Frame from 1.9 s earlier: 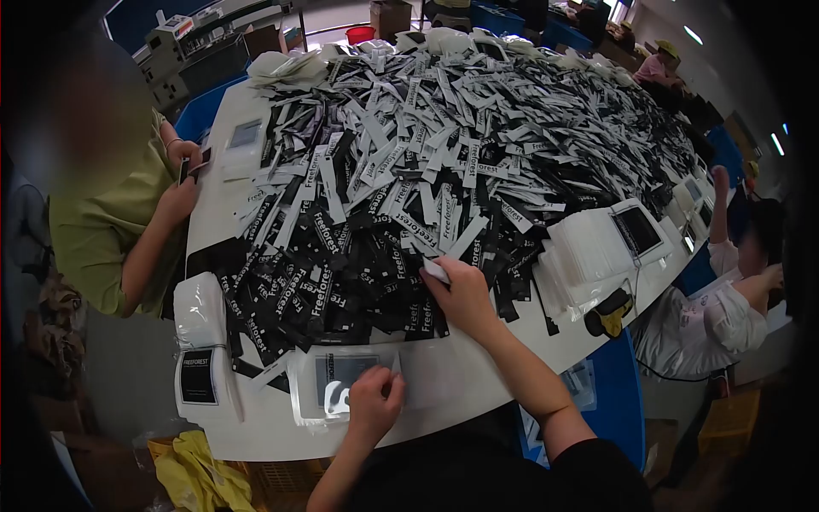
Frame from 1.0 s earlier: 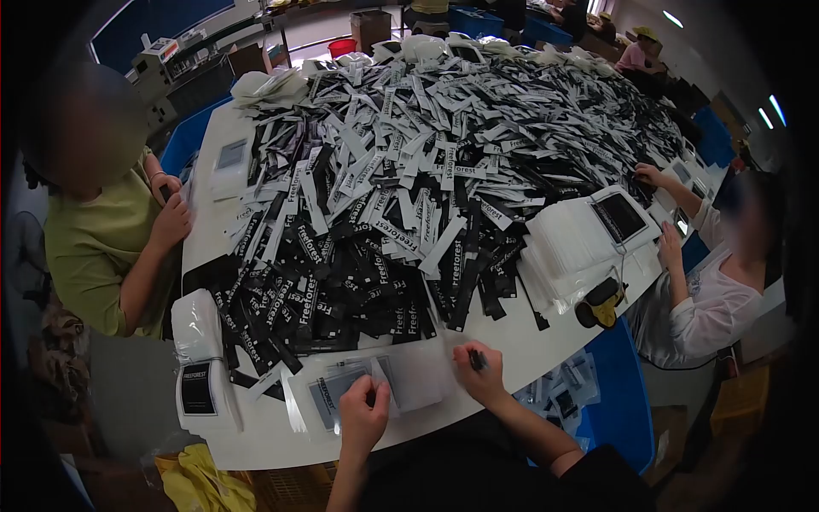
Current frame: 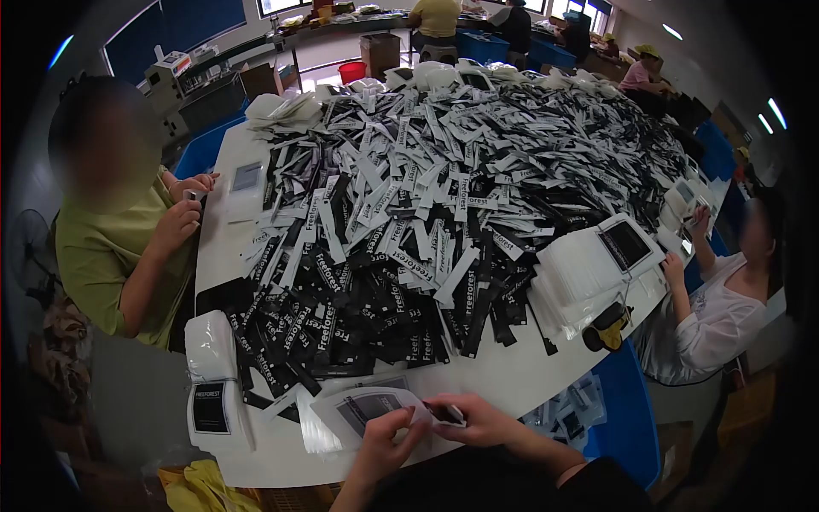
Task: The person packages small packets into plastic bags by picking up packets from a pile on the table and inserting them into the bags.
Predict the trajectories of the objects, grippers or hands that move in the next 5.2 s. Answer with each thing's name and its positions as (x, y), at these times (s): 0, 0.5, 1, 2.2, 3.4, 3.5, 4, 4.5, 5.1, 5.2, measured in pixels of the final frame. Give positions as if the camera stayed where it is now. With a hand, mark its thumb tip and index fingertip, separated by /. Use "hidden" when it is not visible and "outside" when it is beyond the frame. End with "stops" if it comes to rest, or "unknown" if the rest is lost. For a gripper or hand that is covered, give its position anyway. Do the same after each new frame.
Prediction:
clear plastic bag with dark label: (371, 412) (368, 432) (355, 459) (421, 421) (406, 447) (408, 442) (427, 458) (423, 438) (567, 393) (580, 387)
bunch of black and white packets: (448, 415) (434, 431) (400, 454) (494, 383) (450, 391) (448, 398) hidden hidden hidden hidden
left hand: (424, 426)/(424, 422) (427, 440)/(422, 437) (389, 466)/(383, 464) (446, 435)/(413, 384) (398, 426)/(396, 411) (400, 421)/(400, 416) (425, 437)/(424, 431) (423, 430)/(416, 427) (444, 417)/(438, 397) (442, 420)/(437, 397)
right hand: (434, 437)/(417, 407) (429, 451)/(413, 433) (390, 470)/(386, 467) (469, 388)/(467, 384) (454, 387)/(441, 367) (475, 369)/(472, 344) (442, 442)/(435, 433) (441, 433)/(431, 424) (506, 393)/(490, 374) (490, 369)/(476, 353)

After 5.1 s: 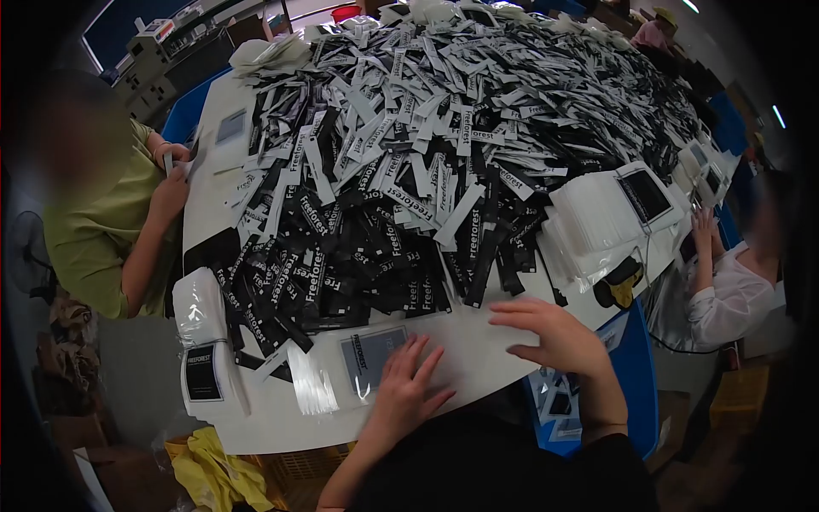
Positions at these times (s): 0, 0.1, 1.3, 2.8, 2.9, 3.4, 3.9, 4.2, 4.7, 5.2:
clear plastic bag with dark label: (376, 360) (376, 360) (400, 360) (422, 392) (427, 385) (400, 399) (402, 406) (414, 418) (421, 413) (552, 404)
bunch of black and white packets: hidden hidden (522, 360) (478, 354) (492, 343) (474, 346) (434, 359) hidden hidden hidden
left hand: (446, 376)/(438, 354) (443, 379)/(438, 353) (419, 382)/(412, 386) (470, 414)/(460, 375) (455, 403)/(436, 361) (423, 400)/(360, 345) (385, 385)/(390, 377) (407, 393)/(409, 382) (415, 390)/(407, 388) (456, 386)/(455, 353)
right hand: (514, 351)/(497, 330) (496, 323)/(482, 304) (490, 338)/(489, 346) (439, 372)/(430, 355) (457, 362)/(450, 344) (431, 367)/(415, 355) (435, 357)/(429, 334) (436, 399)/(422, 390) (427, 394)/(417, 389) (493, 325)/(480, 295)

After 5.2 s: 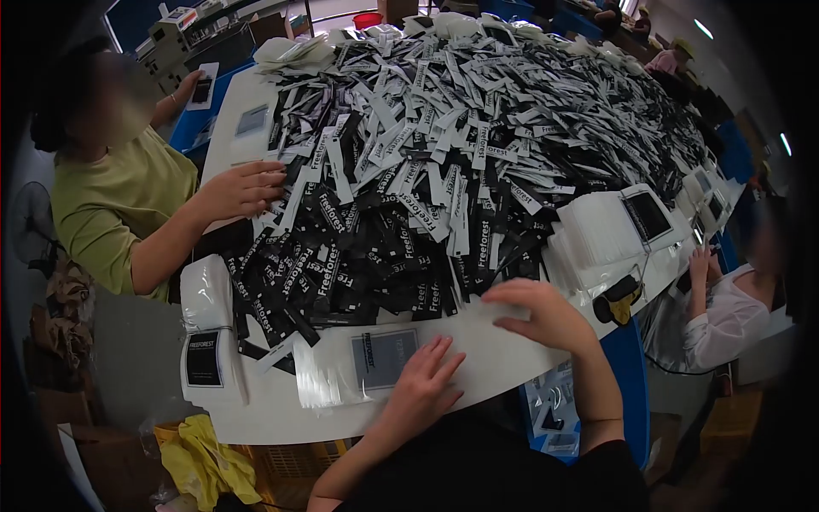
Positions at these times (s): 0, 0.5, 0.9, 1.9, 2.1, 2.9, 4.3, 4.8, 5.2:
clear plastic bag with dark label: (384, 358) (370, 363) (364, 363) (365, 364) (353, 373) (356, 387) (374, 391) (374, 395) (418, 391)
bunch of black and white packets: hidden (447, 281) (458, 280) (446, 353) (439, 351) (444, 368) (466, 355) (455, 356) (467, 347)
left hand: (458, 387)/(459, 354) (428, 372)/(425, 353) (427, 381)/(418, 381) (430, 369)/(413, 381) (420, 380)/(404, 384) (400, 406)/(387, 409) (452, 393)/(419, 341) (443, 393)/(427, 353) (438, 390)/(394, 334)
right hand: (498, 329)/(487, 299) (433, 290)/(439, 271) (428, 281)/(436, 274) (421, 355)/(429, 347) (420, 377)/(420, 367) (435, 377)/(425, 360) (490, 330)/(473, 335) (458, 343)/(434, 335) (447, 356)/(435, 339)

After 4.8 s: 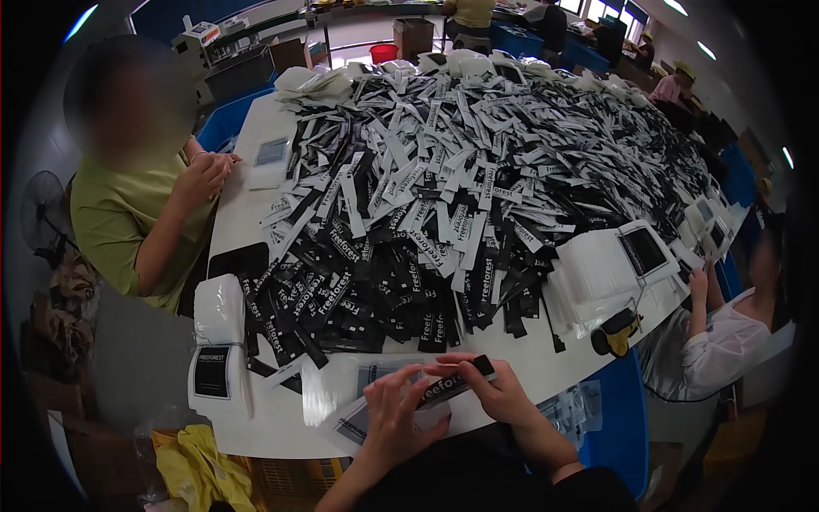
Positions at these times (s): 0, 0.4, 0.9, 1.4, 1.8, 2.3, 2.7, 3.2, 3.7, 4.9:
clear plastic bag with dark label: (377, 412) (418, 410) (421, 441) (423, 424) (548, 421) hidden hidden hidden hidden hidden
clear plastic bag with dark label: (366, 376) (366, 376) (366, 376) (366, 376) (366, 376) (366, 376) (381, 384) (399, 381) (405, 382) (382, 389)
bunch of black and white packets: hidden hidden hidden hidden hidden hidden (496, 269) (512, 322) (516, 359) (451, 390)
left hand: (442, 416)/(428, 377) (437, 412)/(399, 358) (426, 419)/(422, 414) (419, 404)/(413, 403) (435, 405)/(423, 390) (450, 402)/(420, 385) (431, 397)/(415, 391) (416, 401)/(405, 408) (421, 398)/(415, 408) (436, 411)/(427, 410)
right hand: (457, 370)/(436, 362) (447, 381)/(436, 366) (441, 420)/(439, 420) (435, 412)/(431, 404) (518, 384)/(511, 369) (485, 271)/(510, 248) (479, 278)/(506, 252) (501, 333)/(512, 318) (495, 347)/(496, 352) (431, 412)/(424, 399)

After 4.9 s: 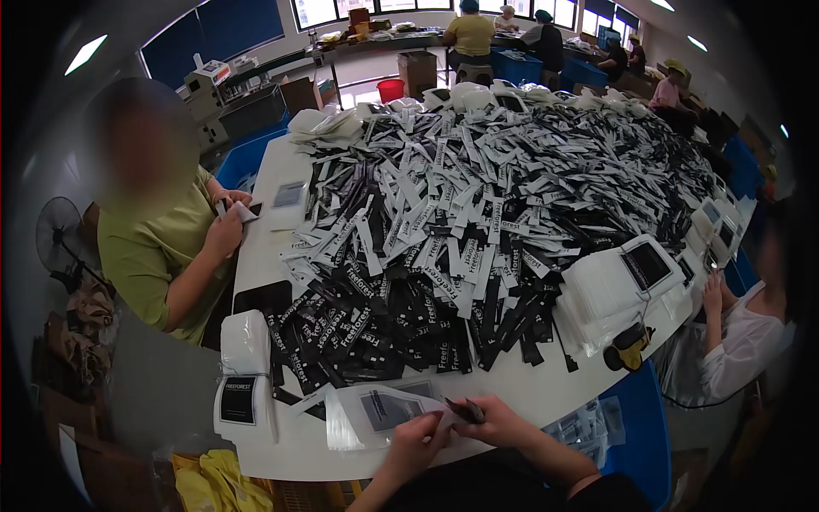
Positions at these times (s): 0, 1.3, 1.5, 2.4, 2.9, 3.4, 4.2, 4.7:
clear plastic bag with dark label: (399, 410) (447, 376) (466, 373) (453, 419) (459, 399) (507, 381) hidden hidden
bunch of black and white packets: (466, 411) (519, 380) (505, 386) hidden hidden hidden hidden hidden
clear plastic bag with dark label: hidden hidden (415, 383) (415, 383) (415, 383) (415, 383) (441, 389) (435, 395)
bunch of black and white packets: hidden hidden hidden hidden hidden hidden (472, 354) (499, 351)
left hand: (452, 432)/(444, 431) (457, 426)/(424, 383) (466, 432)/(441, 381) (438, 425)/(432, 420) (436, 424)/(436, 419) (460, 428)/(455, 420) (443, 415)/(442, 405) (435, 419)/(434, 413)
right hand: (447, 432)/(440, 421) (507, 382)/(496, 378) (524, 374)/(509, 364) (459, 435)/(446, 433) (453, 426)/(452, 424) (514, 412)/(513, 399) (467, 357)/(469, 345) (493, 366)/(503, 366)

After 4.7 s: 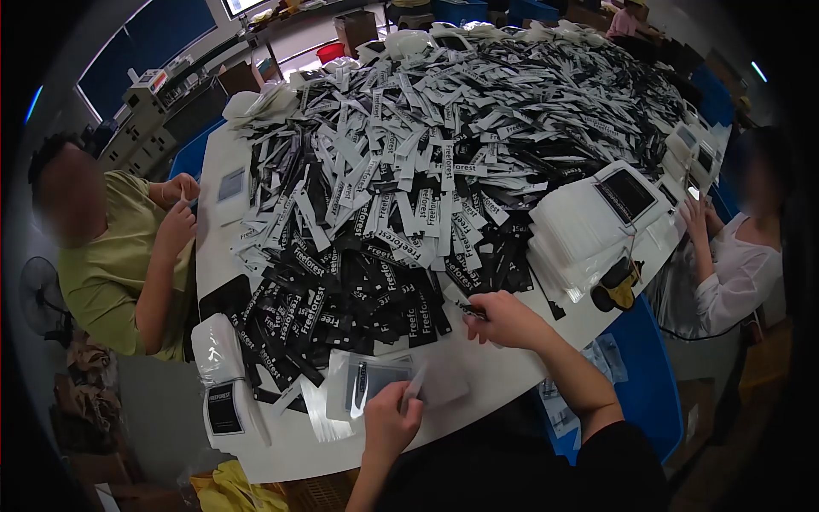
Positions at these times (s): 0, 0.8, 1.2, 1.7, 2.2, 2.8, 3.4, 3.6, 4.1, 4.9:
clear plastic bag with dark label: (390, 385) (375, 401) (349, 428) (354, 420) (364, 428) (388, 412) (371, 419) (390, 433) (402, 439) (397, 414)
bunch of black and white packets: (471, 310) (500, 354) (446, 388) (437, 386) (473, 378) (476, 364) (446, 371) (447, 369) hidden hidden
left hand: (413, 398)/(412, 389) (416, 399)/(416, 407) (435, 418)/(436, 418) (430, 414)/(423, 414) (458, 430)/(442, 404) (452, 411)/(410, 366) (442, 406)/(390, 371) (394, 400)/(394, 391) (421, 409)/(420, 401) (408, 390)/(408, 386)
right hand: (467, 328)/(479, 326) (470, 353)/(477, 363) (432, 411)/(427, 401) (436, 386)/(421, 369) (437, 402)/(436, 386) (507, 341)/(477, 345) (437, 369)/(416, 364) (440, 367)/(423, 355) (443, 413)/(445, 413) (427, 392)/(427, 390)

